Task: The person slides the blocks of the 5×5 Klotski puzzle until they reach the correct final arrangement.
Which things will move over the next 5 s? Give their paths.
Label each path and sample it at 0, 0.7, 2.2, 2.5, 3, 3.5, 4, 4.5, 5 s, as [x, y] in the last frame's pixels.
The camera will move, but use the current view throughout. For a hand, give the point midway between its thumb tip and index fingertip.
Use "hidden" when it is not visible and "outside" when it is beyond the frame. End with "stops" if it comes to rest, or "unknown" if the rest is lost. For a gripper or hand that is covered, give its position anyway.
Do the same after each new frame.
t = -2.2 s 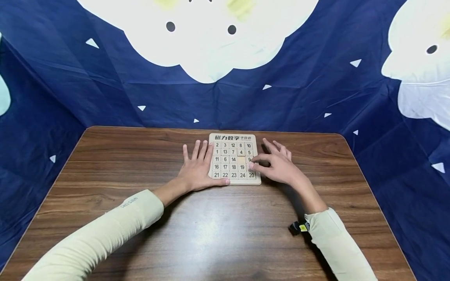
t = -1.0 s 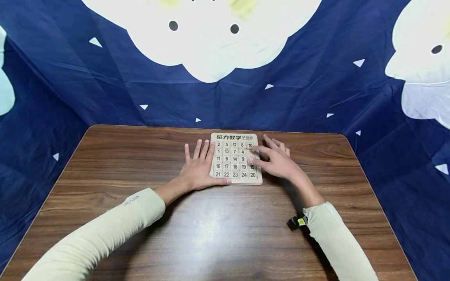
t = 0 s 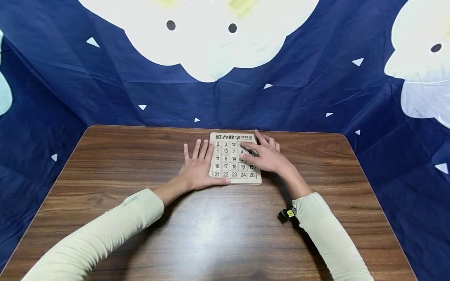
right hand: [235, 150] [233, 148] [226, 150] [215, 150] [221, 150] [214, 153] [223, 149] [226, 154] [212, 158]

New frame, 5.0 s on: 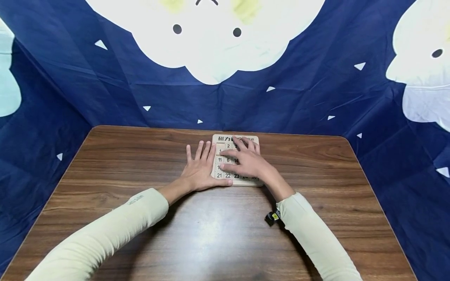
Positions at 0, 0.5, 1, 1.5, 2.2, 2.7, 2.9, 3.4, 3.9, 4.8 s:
right hand: [215, 159] [223, 153] [216, 153] [227, 152] [237, 152] [235, 154] [238, 160] [236, 155] [238, 159] [236, 155]

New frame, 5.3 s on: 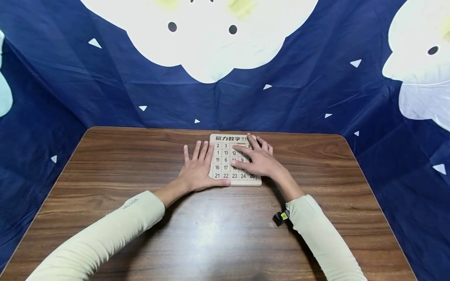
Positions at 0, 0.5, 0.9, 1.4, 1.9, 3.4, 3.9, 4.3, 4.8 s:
right hand: [228, 154] [240, 153] [227, 153] [234, 152] [227, 153] [241, 155] [243, 161] [237, 164] [242, 164]

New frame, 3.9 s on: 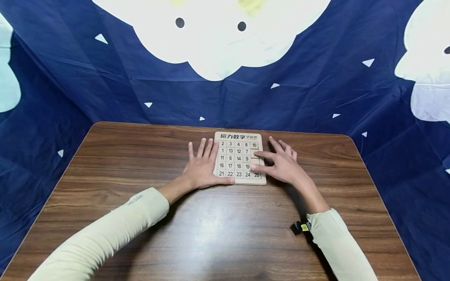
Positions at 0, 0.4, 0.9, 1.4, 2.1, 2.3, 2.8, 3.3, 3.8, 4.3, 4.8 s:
number 5 tile: [255, 153] [255, 151] [255, 151] [255, 152] [255, 152] [249, 152] [247, 152] [247, 152] [247, 152] [248, 146] [247, 145]
number 8 tile: [246, 144] [246, 144] [246, 144] [246, 144] [246, 144] [246, 144] [246, 144] [250, 146] [256, 146] stops
right hand: [248, 161] [242, 163] [248, 163] [242, 159] [248, 160] [244, 160] [246, 155] [243, 153] [248, 152] [242, 154] [246, 158]

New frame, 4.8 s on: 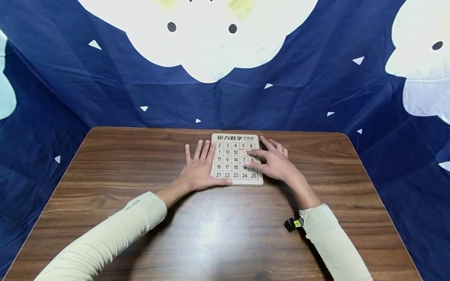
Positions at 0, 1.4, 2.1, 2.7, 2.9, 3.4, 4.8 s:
right hand: [242, 159] [243, 153] [230, 153] [233, 152] [224, 153] [230, 153] [215, 153]

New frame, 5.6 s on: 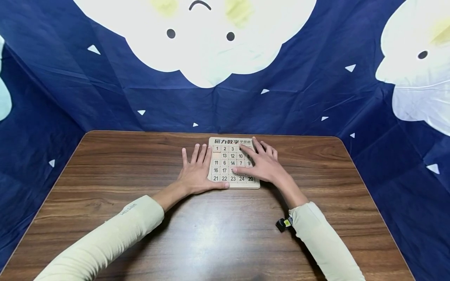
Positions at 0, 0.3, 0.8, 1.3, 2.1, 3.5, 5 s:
number 13 tile: [224, 155] [224, 155] [224, 155] [224, 155] [216, 155] [216, 159] [216, 159]
number 6 tile: [224, 162] [224, 162] [224, 162] [224, 162] [224, 162] [224, 162] [217, 156]
right hand: [231, 157] [240, 158] [240, 165] [226, 170] [211, 167] [216, 165] [212, 162]

